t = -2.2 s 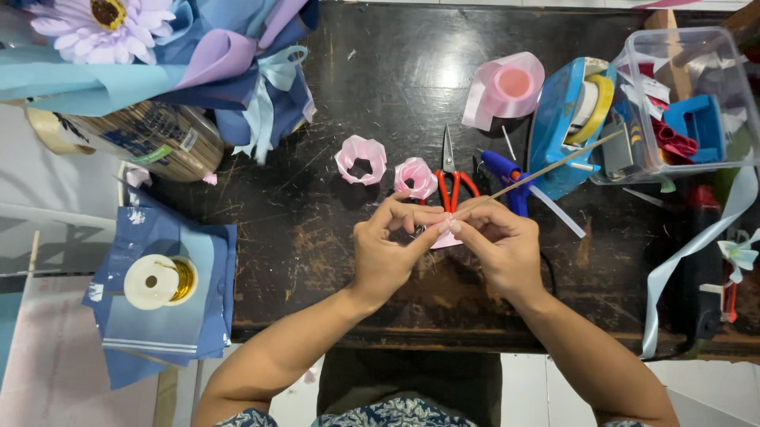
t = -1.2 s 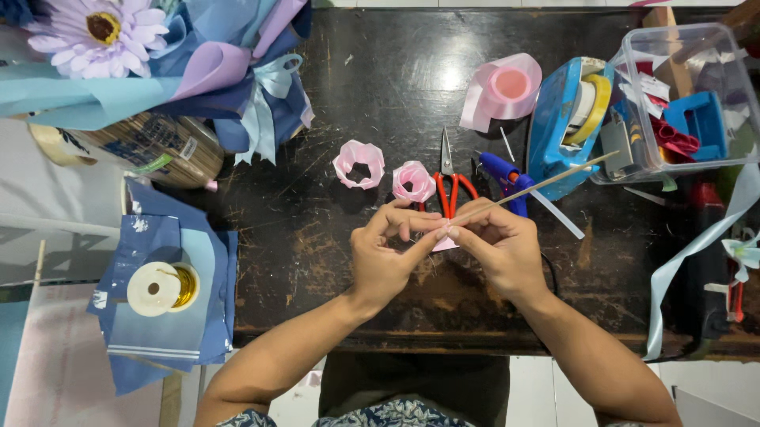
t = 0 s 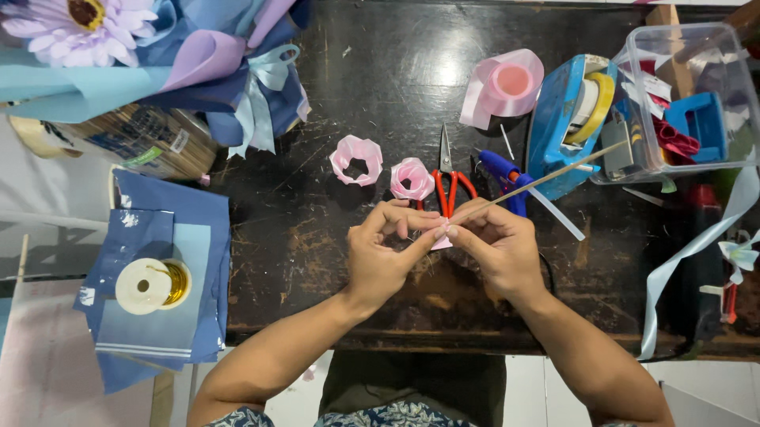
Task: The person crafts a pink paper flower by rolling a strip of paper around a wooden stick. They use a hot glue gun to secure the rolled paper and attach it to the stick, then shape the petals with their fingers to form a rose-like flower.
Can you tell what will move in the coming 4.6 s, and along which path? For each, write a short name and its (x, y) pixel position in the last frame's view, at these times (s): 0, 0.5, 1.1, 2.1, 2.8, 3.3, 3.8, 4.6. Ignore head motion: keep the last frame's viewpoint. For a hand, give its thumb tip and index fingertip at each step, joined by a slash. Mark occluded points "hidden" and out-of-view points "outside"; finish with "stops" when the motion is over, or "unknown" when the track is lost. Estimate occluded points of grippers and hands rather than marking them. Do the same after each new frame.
wooden stick with pink rosebud: (522, 189) (503, 188) (496, 187) (512, 170) (509, 170) (515, 172) (523, 178) (514, 175)
left hand: (445, 230)/(410, 242) (444, 227)/(405, 241) (443, 228)/(401, 246) (443, 227)/(402, 241) (443, 225)/(403, 239) (442, 225)/(404, 237) (448, 228)/(428, 217) (447, 228)/(444, 223)

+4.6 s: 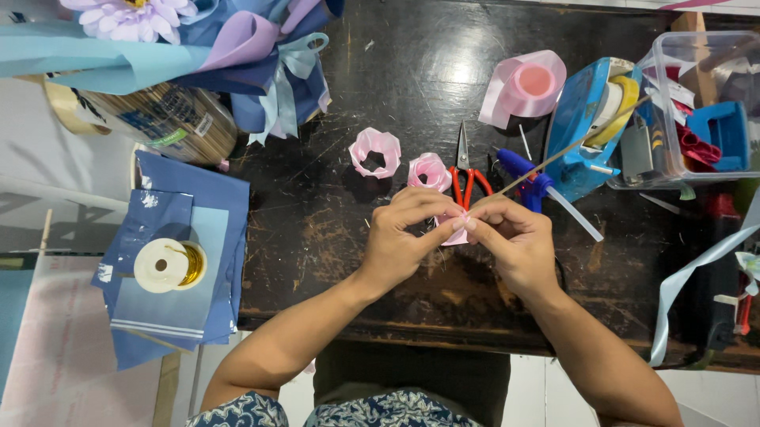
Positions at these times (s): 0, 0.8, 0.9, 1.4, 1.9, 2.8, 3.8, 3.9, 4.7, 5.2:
wooden stick with pink rosebud: (534, 172) (538, 173) (539, 174) (541, 176) (540, 171) (539, 170) (551, 179) (551, 178) (560, 180) (573, 183)
left hand: (464, 222)/(461, 217) (463, 221)/(430, 225) (463, 222)/(429, 228) (464, 223)/(430, 228) (462, 221)/(430, 225) (461, 222)/(433, 222) (464, 224)/(461, 218) stops

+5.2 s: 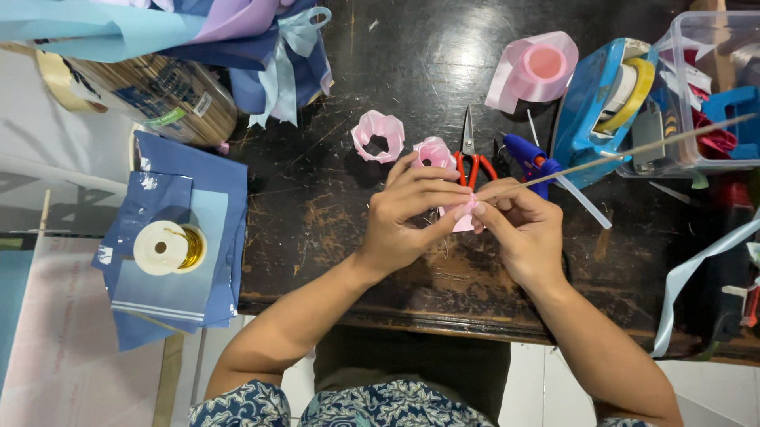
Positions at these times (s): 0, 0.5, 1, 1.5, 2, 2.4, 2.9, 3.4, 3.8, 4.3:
wooden stick with pink rosebud: (582, 167) (541, 179) (494, 192) (452, 228) (466, 283) (464, 288) (463, 301) (465, 285) (462, 272) (520, 177)
left hand: (468, 210)/(470, 204) (453, 198)/(444, 181) (440, 184)/(421, 155) (455, 239)/(462, 220) (446, 274)/(461, 263) (444, 278)/(474, 260) (449, 280)/(467, 280) (457, 272)/(480, 252) (454, 268)/(466, 248) (418, 176)/(421, 165)
right hand: (475, 203)/(475, 201) (484, 210)/(489, 181) (493, 222)/(487, 213) (456, 237)/(452, 227) (455, 252)/(449, 248) (461, 251)/(457, 246) (456, 260)/(448, 245) (459, 241)/(461, 245) (464, 232)/(456, 230) (501, 201)/(494, 193)

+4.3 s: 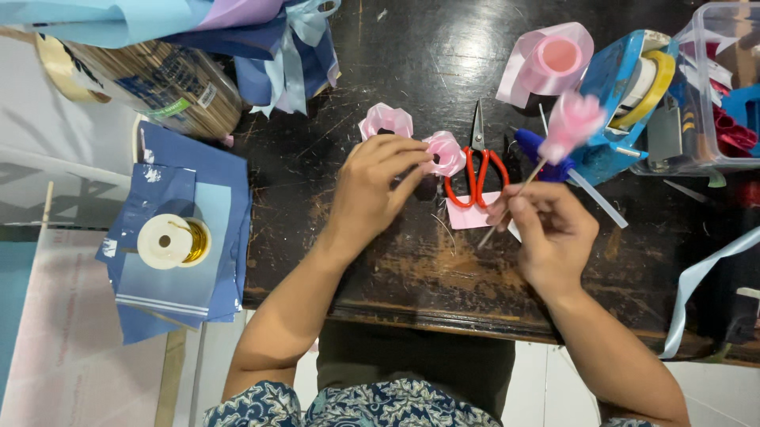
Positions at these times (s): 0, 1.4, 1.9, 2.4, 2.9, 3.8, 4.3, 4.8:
wooden stick with pink rosebud: (534, 173) (605, 184) (510, 181) (441, 137) (417, 169) (502, 196) (541, 211) (527, 202)
small pink petal ring: (442, 154) (458, 253) (479, 252) (466, 189) (384, 122) (425, 184) (432, 208) (444, 257)
left hand: (428, 171)/(431, 160) (448, 259)/(448, 252) (471, 259)/(476, 243) (464, 199)/(459, 183) (376, 134)/(362, 129) (431, 206)/(438, 169) (450, 218)/(453, 198) (481, 236)/(490, 230)
right hand: (513, 198)/(506, 189) (574, 199)/(575, 200) (499, 202)/(494, 210) (470, 221)/(460, 216) (465, 227)/(459, 234) (552, 200)/(552, 217) (525, 211)/(512, 201) (517, 200)/(497, 212)

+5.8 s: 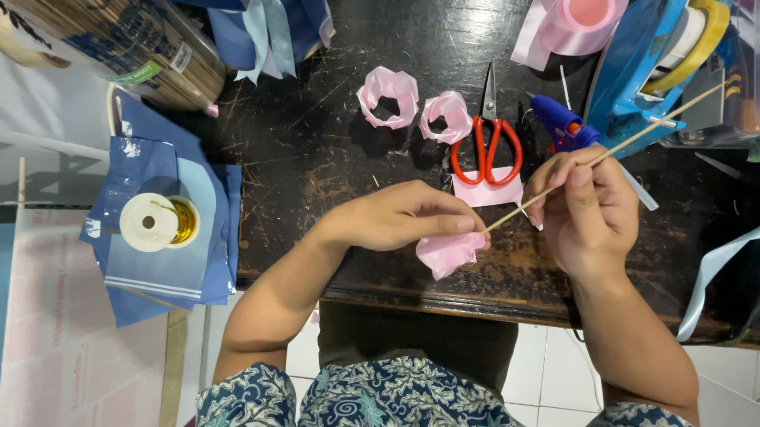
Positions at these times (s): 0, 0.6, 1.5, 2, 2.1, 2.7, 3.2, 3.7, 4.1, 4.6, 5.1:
wooden stick with pink rosebud: (572, 177) (531, 189) (424, 105) (428, 106) (430, 105) (425, 110) (424, 113) (424, 114) (421, 114) stops
small pink petal ring: (449, 250) (438, 279) (437, 195) (436, 199) (436, 199) (433, 202) (433, 201) (436, 205) stops
blue hot glue gun: (565, 127) (565, 127) (583, 131) (539, 205) (537, 204) (540, 206) (533, 205) (535, 207) (536, 208) stops
left hand: (470, 225)/(488, 243) (481, 248)/(492, 236) (431, 137)/(430, 124) (435, 144)/(436, 131) (438, 146)/(438, 133) (434, 144)/(437, 133) (431, 142)/(435, 133) (430, 144)/(439, 135) (428, 144)/(436, 134) (427, 144)/(438, 138) (429, 147)/(440, 142)
right hand: (578, 169)/(558, 182) (526, 187)/(508, 199) (559, 174)/(561, 161) (508, 221)/(519, 211) (507, 220)/(521, 213) (509, 220)/(520, 214) (506, 222)/(521, 213) (506, 224)/(521, 216) (508, 225)/(521, 215) (507, 226)/(524, 220) (508, 231)/(523, 224)

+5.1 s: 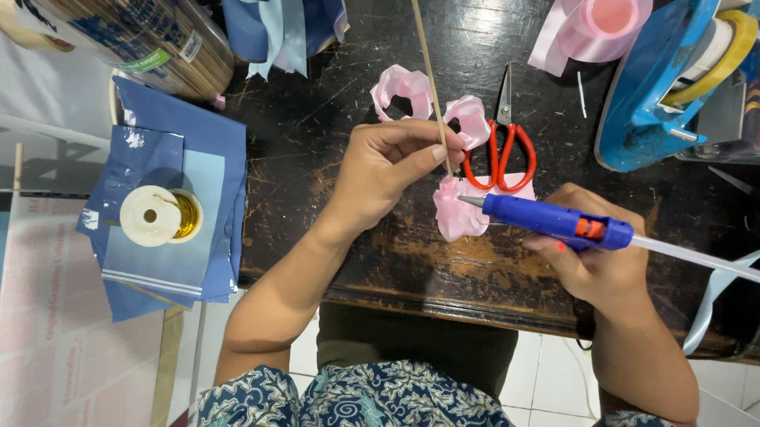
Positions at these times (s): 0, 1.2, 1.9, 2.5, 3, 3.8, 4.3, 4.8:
wooden stick with pink rosebud: (438, 119) (439, 115) (468, 183) (612, 202) (623, 212) (625, 219) (630, 218) (632, 221)
small pink petal ring: (460, 210) (456, 201) (453, 216) (484, 212) (496, 212) (500, 217) (506, 216) (510, 219)
blue hot glue gun: (558, 223) (636, 145) (583, 136) stops
left hand: (450, 151)/(461, 146) (449, 145)/(456, 137) (473, 177)/(477, 168) (496, 221)/(506, 165) (495, 238)/(512, 193) (501, 242)/(520, 202) (501, 237)/(518, 199) (511, 233)/(522, 209)
right hand: (525, 240)/(538, 233) (615, 165)/(607, 162) (541, 217)/(562, 242) (600, 202)/(587, 203) (615, 208)/(597, 207) (596, 214)/(576, 216) stops

